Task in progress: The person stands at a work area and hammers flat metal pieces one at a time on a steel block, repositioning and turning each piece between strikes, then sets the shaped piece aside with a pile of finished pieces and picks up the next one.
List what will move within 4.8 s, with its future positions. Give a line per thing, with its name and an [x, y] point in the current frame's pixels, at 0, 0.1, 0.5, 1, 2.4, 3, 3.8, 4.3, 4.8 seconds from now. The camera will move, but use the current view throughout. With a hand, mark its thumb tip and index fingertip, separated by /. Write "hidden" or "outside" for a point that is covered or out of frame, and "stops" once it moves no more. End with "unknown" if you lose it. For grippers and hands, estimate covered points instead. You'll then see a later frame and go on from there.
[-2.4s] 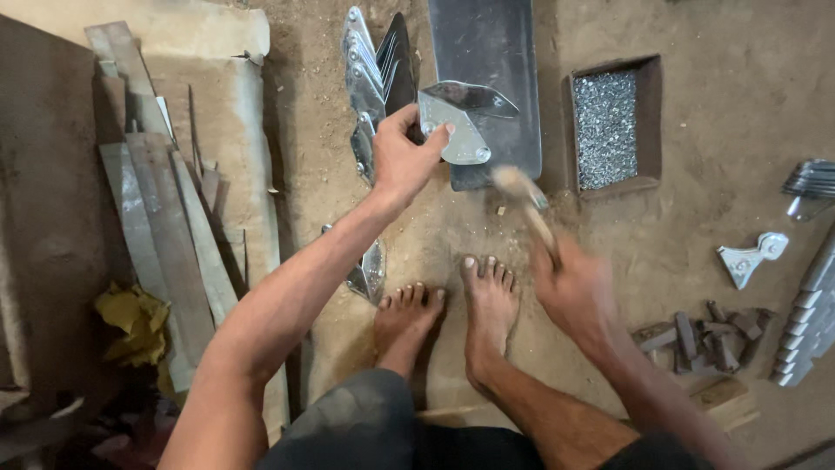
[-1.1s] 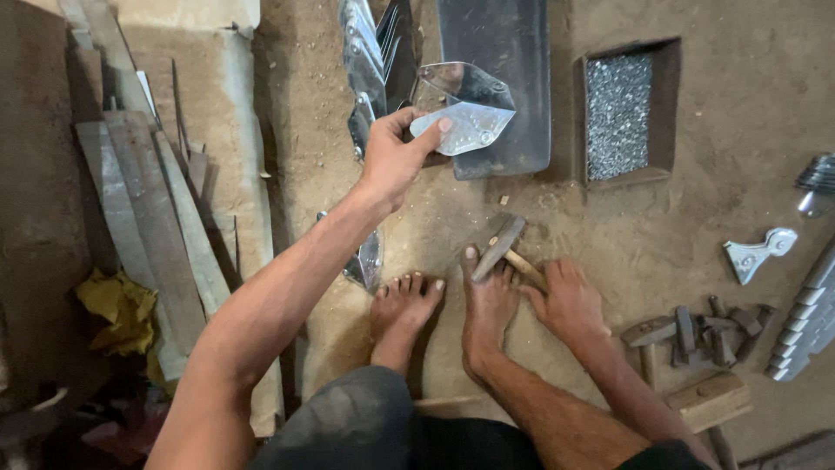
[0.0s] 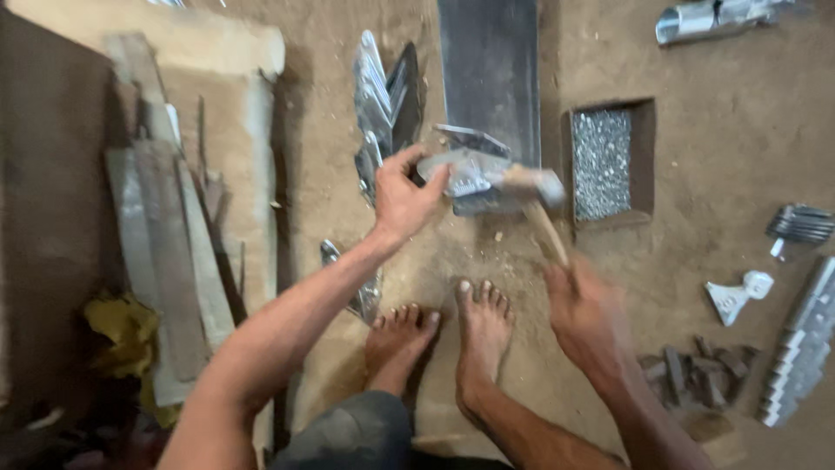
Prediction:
wooden-handled hammer: [541, 219] [576, 261] [555, 244] [605, 248] [522, 318] [522, 318] [522, 318] [511, 305] [553, 287]
folded shiny metal bracket: [467, 163] [469, 161] [468, 161] [469, 154] [367, 282] hidden hidden hidden hidden
folded shiny metal bracket: [369, 170] [369, 170] [369, 170] [369, 170] [380, 168] [383, 152] [478, 114] [497, 143] [500, 152]
left hand: [449, 165]/[439, 164] [451, 167]/[440, 166] [451, 167]/[438, 170] [451, 163]/[443, 166] [379, 213]/[381, 156] [361, 179]/[365, 132] [456, 135]/[442, 104] [470, 157]/[469, 133] [474, 166]/[478, 137]
right hand: [554, 283]/[562, 280] [565, 291]/[572, 286] [553, 284]/[565, 281] [550, 277]/[559, 272] [540, 280]/[539, 270] [506, 197]/[516, 177] [729, 235]/[704, 237] [521, 337]/[538, 323] [551, 333]/[560, 320]

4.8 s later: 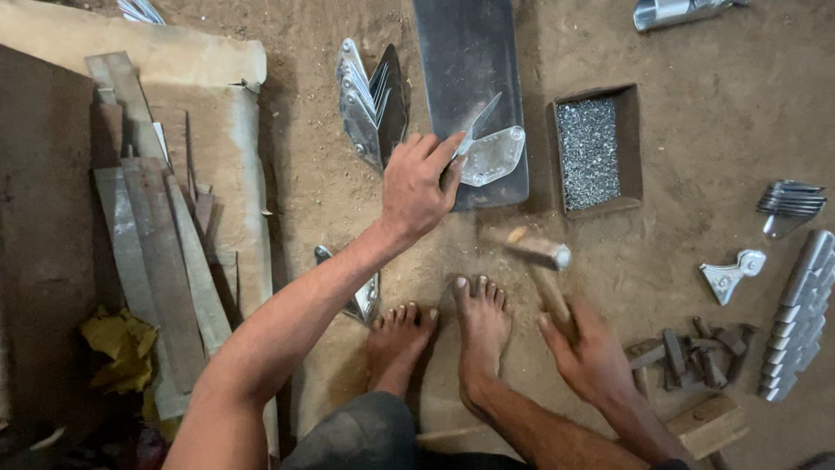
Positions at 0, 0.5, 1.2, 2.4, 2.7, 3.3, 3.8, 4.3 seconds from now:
wooden-handled hammer: [548, 278] [559, 250] [683, 350] [520, 304] [520, 304] [503, 286] [553, 267] [532, 215]
folded shiny metal bracket: [485, 148] [493, 152] [488, 148] [424, 143] [418, 137] [435, 145] [439, 153] [448, 155]
left hand: [461, 163]/[463, 134] [463, 166]/[471, 134] [460, 151]/[467, 130] [423, 156]/[419, 151] [414, 146]/[410, 145] [423, 154]/[427, 147] [429, 159]/[430, 153] [435, 160]/[433, 154]
right hand: [548, 323]/[557, 310] [550, 279]/[560, 280] [538, 256]/[536, 260] [502, 236]/[509, 234] [483, 191]/[483, 187] [514, 290]/[526, 268] [554, 312]/[565, 300] [539, 269]/[552, 274]

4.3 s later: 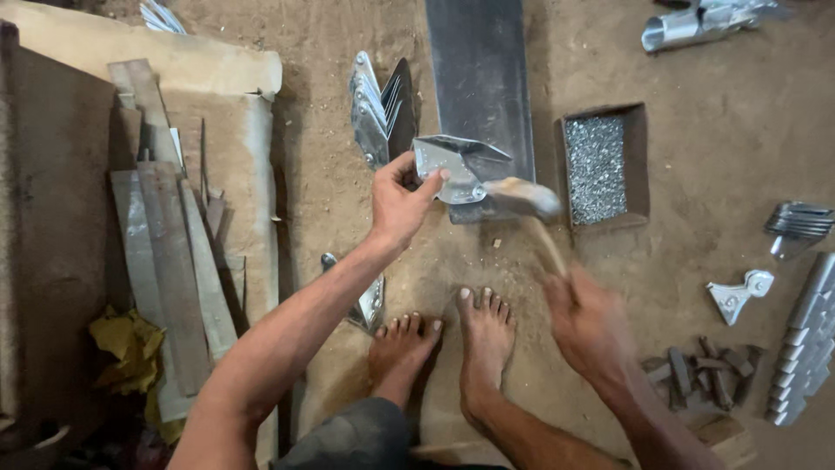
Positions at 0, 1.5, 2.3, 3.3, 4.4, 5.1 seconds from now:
wooden-handled hammer: [539, 228] [526, 312] [512, 300] [567, 269] [554, 244] [570, 249]
folded shiny metal bracket: [457, 167] [471, 158] [452, 152] [462, 173] stops
left hand: [444, 172]/[441, 165] [443, 160]/[431, 142] [435, 169]/[437, 178] [443, 184]/[432, 197] [442, 181]/[430, 194] [443, 177]/[434, 188]
right hand: [545, 283]/[557, 288] [558, 305]/[559, 303] [522, 310]/[536, 291] [548, 288]/[554, 292] [547, 286]/[559, 291] [525, 282]/[543, 282]

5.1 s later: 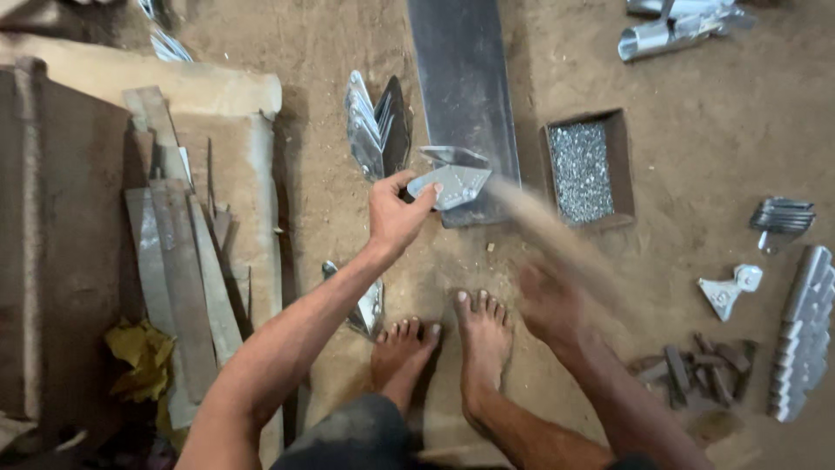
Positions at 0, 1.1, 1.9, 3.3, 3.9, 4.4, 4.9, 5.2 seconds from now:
wooden-handled hammer: [555, 248] [531, 296] [566, 337] stops
folded shiny metal bracket: [451, 179] [366, 287] hidden hidden hidden hidden hidden hidden
small stack of nested metal brackets: [364, 307] [357, 295] [379, 243] hidden [372, 239] stops
left hand: [436, 187]/[428, 197] [365, 250]/[344, 235] [383, 223]/[377, 167] outside [753, 160]/outside [560, 447]/[584, 386] outside/[818, 247] unknown
right hand: [517, 283]/[534, 282] [535, 318]/[554, 319] [559, 207]/[597, 165] outside outside outside unknown

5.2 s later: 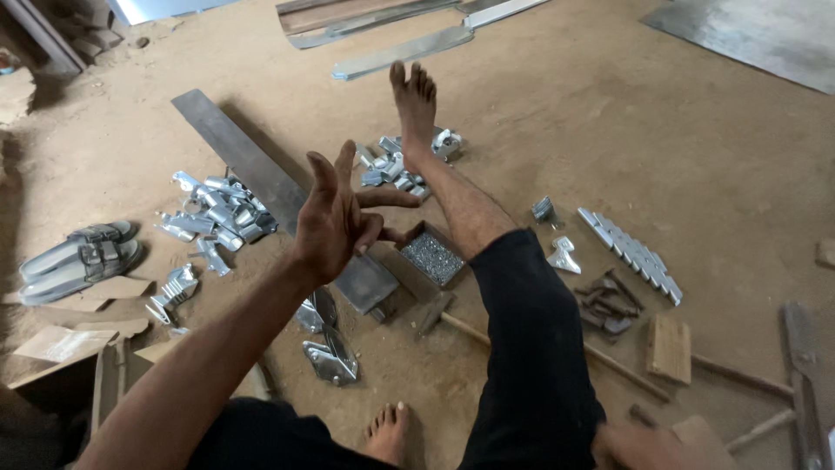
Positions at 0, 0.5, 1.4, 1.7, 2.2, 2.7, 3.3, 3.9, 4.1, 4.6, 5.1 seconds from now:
wooden-handled hammer: [459, 325] [459, 325] [481, 341] [486, 369] [472, 382] [472, 382] [472, 382] [472, 382] [472, 382] [466, 376] [463, 318]
folded shiny metal bracket: hidden hidden hidden hidden hidden [314, 312] [309, 304] [355, 269] [356, 272] [363, 278] [363, 278]
small stack of nested metal brackets: [331, 360] [331, 360] [331, 360] [341, 353] [336, 365] [309, 334] stops
left hand: [310, 160]/[351, 144] [241, 176]/[310, 146] [306, 321]/[290, 312] [346, 344]/[322, 343] [349, 375]/[328, 361] [329, 333]/[304, 295] [315, 321]/[296, 305] [347, 281]/[334, 269] [348, 280]/[336, 272] [356, 292]/[351, 285] [357, 292]/[349, 280]
right hand: [411, 78]/[391, 18] [427, 305]/[420, 271] [521, 371]/[527, 361] [527, 398]/[533, 383] [504, 334]/[499, 329] [448, 279]/[441, 271] [450, 249]/[446, 252] [383, 297]/[379, 292] [371, 296]/[367, 290] [472, 379]/[480, 366] [486, 339]/[498, 339]

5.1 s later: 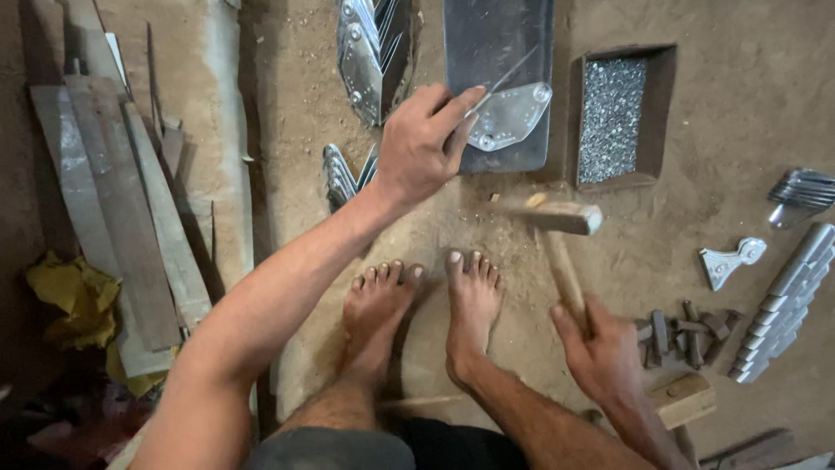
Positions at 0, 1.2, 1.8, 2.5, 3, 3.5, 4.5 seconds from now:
wooden-handled hammer: [561, 255] [590, 226] [513, 288] [513, 288] [532, 272] [555, 190] [526, 216]
folded shiny metal bracket: [504, 108] [506, 112] [480, 112] [449, 90] [461, 110] [466, 109] [471, 99]
left hand: [472, 119]/[479, 90] [473, 116]/[485, 84] [473, 132]/[457, 125] [434, 95]/[435, 100] [448, 111]/[442, 118] [449, 110]/[434, 122] [452, 105]/[441, 99]
right hand: [564, 316]/[572, 319] [535, 262]/[545, 257] [556, 281]/[553, 275] [502, 186]/[524, 158] [539, 315]/[553, 296] [555, 253]/[569, 257] [527, 256]/[542, 267]

